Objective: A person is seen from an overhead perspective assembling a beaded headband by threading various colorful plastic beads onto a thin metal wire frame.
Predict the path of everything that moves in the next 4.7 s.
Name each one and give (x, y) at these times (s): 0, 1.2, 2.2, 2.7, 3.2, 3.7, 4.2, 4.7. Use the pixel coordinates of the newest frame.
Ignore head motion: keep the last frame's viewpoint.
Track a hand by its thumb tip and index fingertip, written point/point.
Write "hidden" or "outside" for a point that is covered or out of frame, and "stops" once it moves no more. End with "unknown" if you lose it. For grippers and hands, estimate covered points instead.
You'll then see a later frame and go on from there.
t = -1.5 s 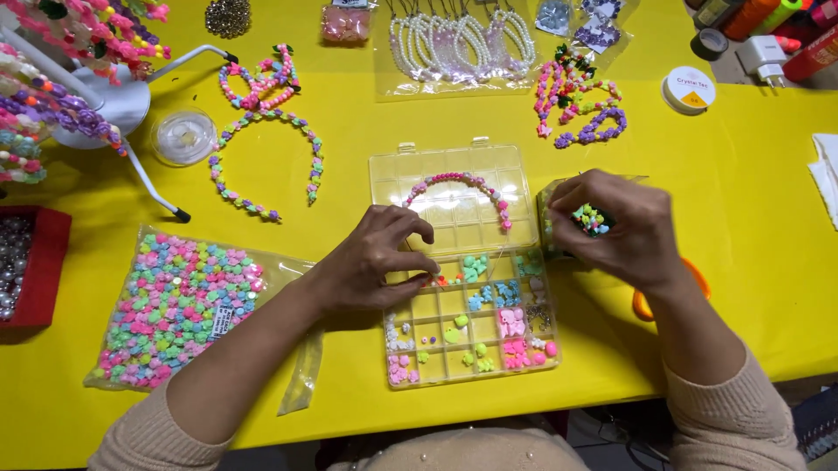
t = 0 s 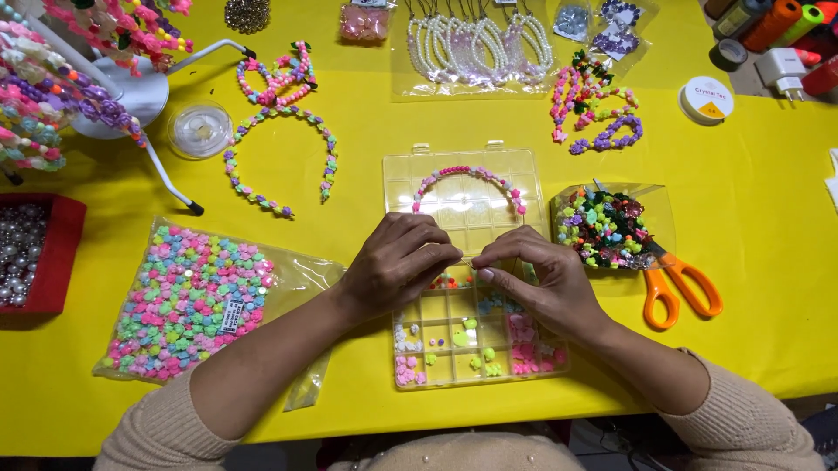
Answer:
left hand: (454, 259)/(459, 257) (453, 257)/(458, 254) (453, 262)/(468, 252) (439, 245)/(455, 237) (428, 221)/(433, 203) (428, 223)/(432, 211) stops
right hand: (484, 271)/(474, 263) (480, 275)/(474, 266) (486, 265)/(476, 265) (505, 254)/(501, 243) (637, 220)/(616, 211) (634, 222)/(605, 202) (625, 223)/(590, 200) (630, 224)/(614, 210)

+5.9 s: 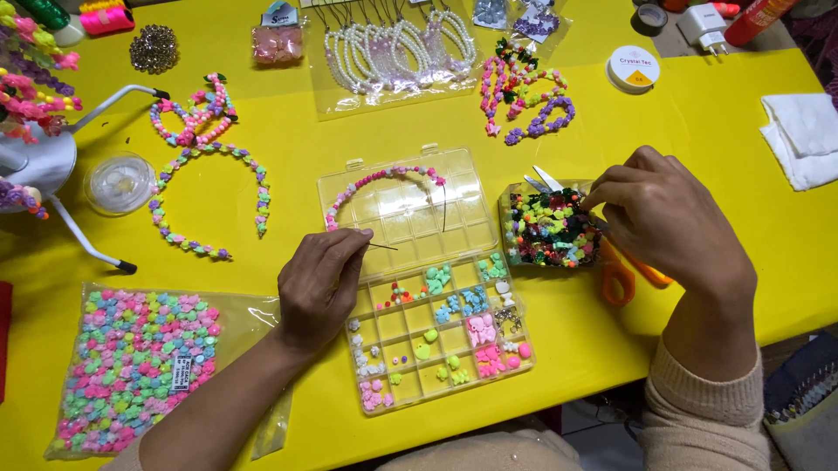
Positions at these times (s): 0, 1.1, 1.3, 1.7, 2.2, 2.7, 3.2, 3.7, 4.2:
left hand: (363, 245)/(366, 234) (360, 241)/(362, 231) (362, 240)/(362, 229) (357, 249)/(378, 244) stops
right hand: (597, 215)/(587, 210) (579, 219)/(567, 214) (564, 220)/(563, 215) (561, 218)/(558, 207) (562, 216)/(547, 199) (560, 213)/(557, 201) (562, 215)/(570, 208) (560, 216)/(567, 210) (564, 218)/(563, 208)

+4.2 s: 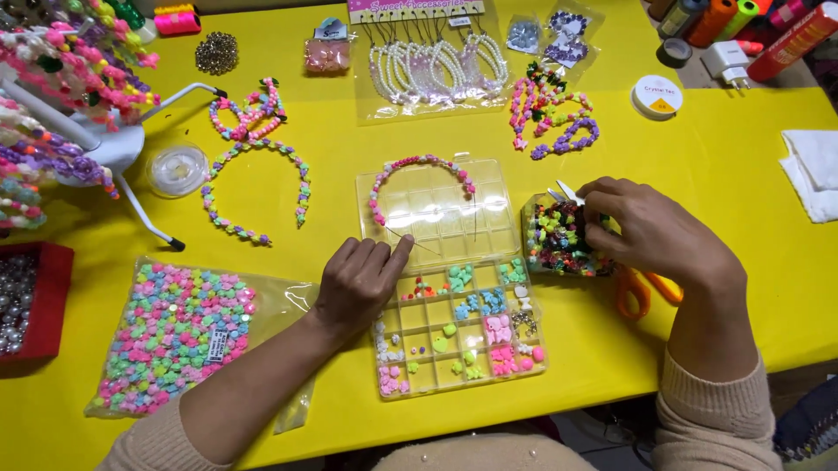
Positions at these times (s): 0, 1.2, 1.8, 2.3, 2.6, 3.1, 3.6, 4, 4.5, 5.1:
wire headband with pink beads: (416, 160) (416, 160) (417, 178) (437, 264) (435, 261) (442, 260) (445, 192) (470, 249) (478, 240) (475, 248)
small pink bead: hidden hidden hidden (532, 199) (512, 160) hidden hidden hidden (529, 157) (501, 187)
left hand: (389, 243)/(407, 237) (386, 242)/(407, 235) (395, 239)/(404, 231) (384, 198)/(392, 190) (384, 196)/(394, 186) (394, 204)/(409, 194) (410, 205)/(412, 194) (446, 234)/(458, 224) (441, 233)/(453, 203) (455, 253)/(466, 213)
right hand: (585, 229)/(584, 221) (606, 192)/(611, 193) (520, 257)/(519, 259) (536, 188)/(526, 180) (519, 164)/(513, 150) (511, 177)/(498, 170) (503, 194)/(488, 183) (479, 207)/(467, 200) (538, 166)/(541, 145) (506, 190)/(505, 181)

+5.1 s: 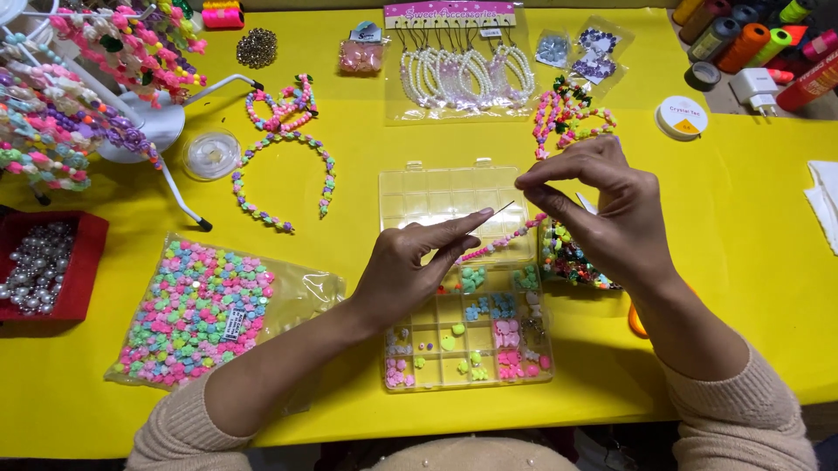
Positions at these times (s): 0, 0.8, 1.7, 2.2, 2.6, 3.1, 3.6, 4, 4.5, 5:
wire headband with pink beads: (491, 247) (492, 251) (489, 252) (490, 251) (489, 251) (474, 256) (465, 259) stops
small pink bead: (521, 187) (513, 198) (495, 212) hidden hidden hidden hidden hidden hidden hidden
left hand: (472, 249)/(486, 210) (465, 246)/(483, 208) (466, 249)/(484, 212) (469, 234)/(477, 201) (470, 236)/(476, 221) (430, 197)/(436, 195) (418, 201)/(421, 193) (417, 203)/(420, 196) (419, 201)/(419, 198) (419, 204)/(419, 204)
right hand: (527, 191)/(526, 182) (516, 205)/(511, 182) (501, 215)/(497, 210) (503, 220)/(497, 210) (503, 220)/(495, 208) (525, 209)/(517, 210) (516, 198)/(512, 187) (517, 201)/(511, 189) (613, 220)/(607, 214) (597, 242)/(585, 233)

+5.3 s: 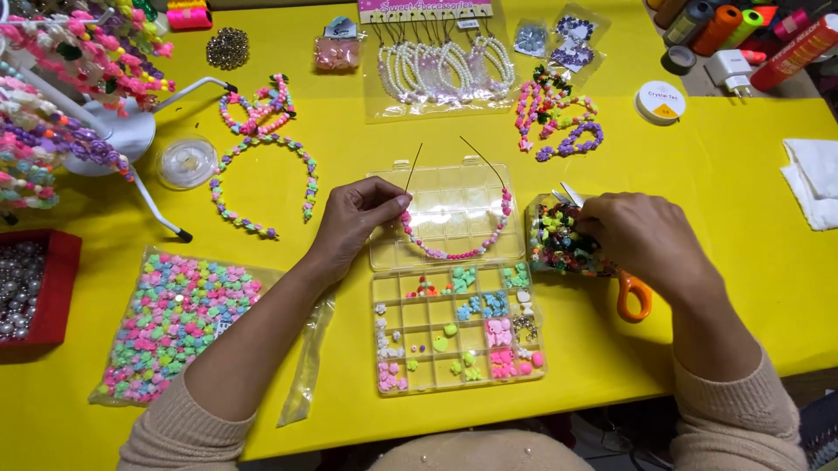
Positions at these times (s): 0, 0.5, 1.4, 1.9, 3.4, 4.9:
small pink bead: hidden (522, 131) (439, 143) (438, 144) hidden hidden
left hand: (407, 203)/(408, 202) (404, 203)/(412, 184) (410, 206)/(417, 184) (410, 207)/(416, 185) (409, 201)/(418, 197) (402, 192)/(410, 191)
right hand: (595, 230)/(590, 228) (528, 137)/(524, 124) (442, 145)/(430, 134) (439, 145)/(430, 135) (510, 102)/(509, 64) (610, 259)/(615, 259)

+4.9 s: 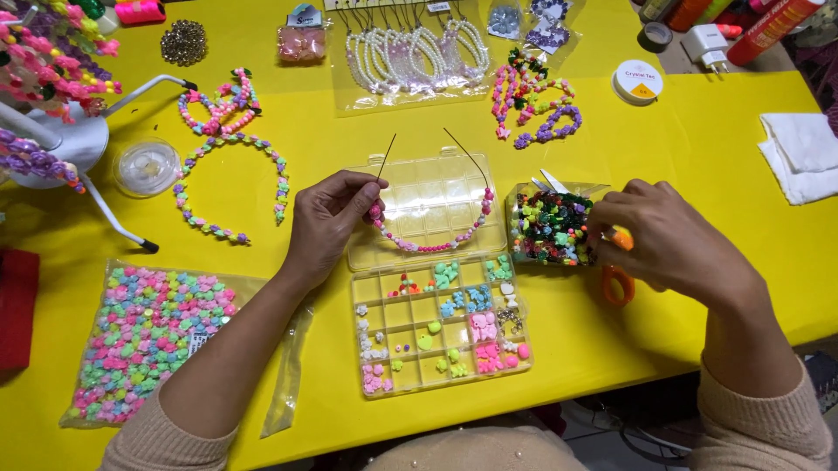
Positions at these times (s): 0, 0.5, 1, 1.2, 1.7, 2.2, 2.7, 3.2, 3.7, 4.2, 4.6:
small pink bead: hidden (541, 145) (469, 123) (463, 129) (462, 139) (467, 157) (483, 185) hidden hidden hidden hidden
left hand: (377, 190)/(385, 187) (375, 192)/(384, 190) (380, 196)/(394, 188) (381, 195)/(395, 186) (381, 197)/(395, 187) (381, 197)/(395, 187) (379, 195)/(391, 190) (394, 217)/(396, 186) stops
right hand: (594, 247)/(598, 246) (539, 150)/(529, 153) (472, 132)/(466, 116) (469, 135)/(456, 123) (472, 141)/(457, 131) (468, 161)/(448, 143) (484, 184)/(482, 190) (489, 161)/(484, 164) (582, 233)/(575, 230) (571, 225)/(593, 238) (582, 238)/(577, 230)

